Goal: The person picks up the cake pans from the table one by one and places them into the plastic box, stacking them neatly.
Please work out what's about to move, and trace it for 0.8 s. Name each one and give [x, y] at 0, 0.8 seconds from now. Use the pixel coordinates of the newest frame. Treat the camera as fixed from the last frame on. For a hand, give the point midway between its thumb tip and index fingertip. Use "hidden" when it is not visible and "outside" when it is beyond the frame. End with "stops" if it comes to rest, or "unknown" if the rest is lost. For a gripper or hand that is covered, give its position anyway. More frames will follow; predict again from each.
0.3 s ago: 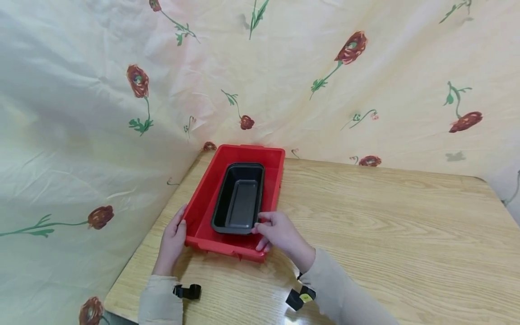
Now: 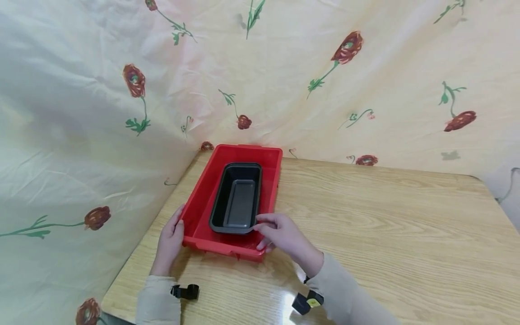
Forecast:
right hand: [264, 223] [288, 225]

